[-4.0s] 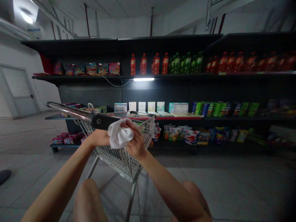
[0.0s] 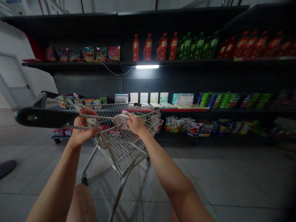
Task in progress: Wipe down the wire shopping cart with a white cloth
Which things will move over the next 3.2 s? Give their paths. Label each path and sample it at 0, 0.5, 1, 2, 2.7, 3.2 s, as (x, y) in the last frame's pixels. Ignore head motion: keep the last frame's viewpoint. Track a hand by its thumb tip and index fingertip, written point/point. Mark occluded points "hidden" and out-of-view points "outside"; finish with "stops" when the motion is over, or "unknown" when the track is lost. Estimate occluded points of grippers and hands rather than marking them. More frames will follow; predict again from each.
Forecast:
white cloth: (121, 119) (108, 124) (113, 137) (120, 165) (127, 154) (121, 143)
left hand: (99, 127)/(96, 118) (86, 127)/(85, 119) (107, 152)/(100, 154) (119, 121)/(114, 122) (118, 121)/(114, 123) (118, 123)/(114, 124)
right hand: (128, 119)/(122, 115) (113, 125)/(107, 122) (113, 146)/(109, 142) (124, 162)/(121, 164) (131, 155)/(127, 154) (124, 145)/(121, 140)

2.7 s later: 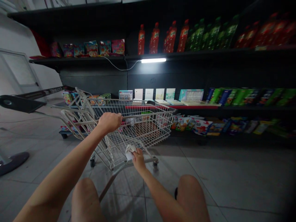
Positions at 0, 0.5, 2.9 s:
white cloth: (130, 151) (125, 139) (127, 121)
right hand: (135, 152)/(130, 150) (128, 141)/(125, 137) (124, 131)/(125, 125)

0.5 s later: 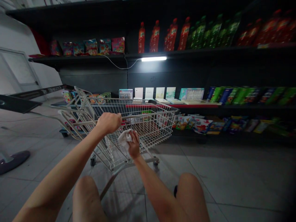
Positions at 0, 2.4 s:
white cloth: (124, 138) (127, 120)
right hand: (127, 140)/(125, 136) (124, 131)/(125, 124)

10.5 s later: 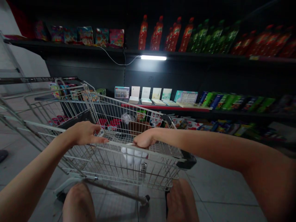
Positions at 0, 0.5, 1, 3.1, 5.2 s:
wire shopping cart: (106, 139) (105, 139) (104, 138) (98, 138) (103, 142)
white cloth: hidden (138, 162) (148, 154) (146, 160) (153, 146)
left hand: (106, 139)/(95, 136) (144, 158)/(134, 141) (142, 157)/(132, 141) (149, 178)/(144, 136) (151, 173)/(144, 162)

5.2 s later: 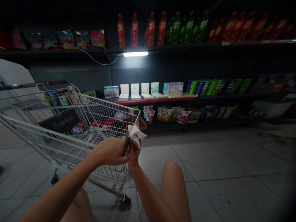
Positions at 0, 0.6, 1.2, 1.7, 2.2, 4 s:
wire shopping cart: (83, 134) (86, 133) (86, 134) (84, 135) (83, 136) (88, 142)
white cloth: (136, 135) (134, 129) (131, 159) hidden hidden (150, 125)
left hand: (129, 155)/(124, 147) (125, 154)/(123, 148) (125, 154)/(123, 147) (124, 155)/(122, 147) (121, 154)/(120, 147) (113, 186)/(115, 177)
right hand: (132, 139)/(133, 134) (133, 133)/(130, 128) (128, 162)/(130, 154) unknown

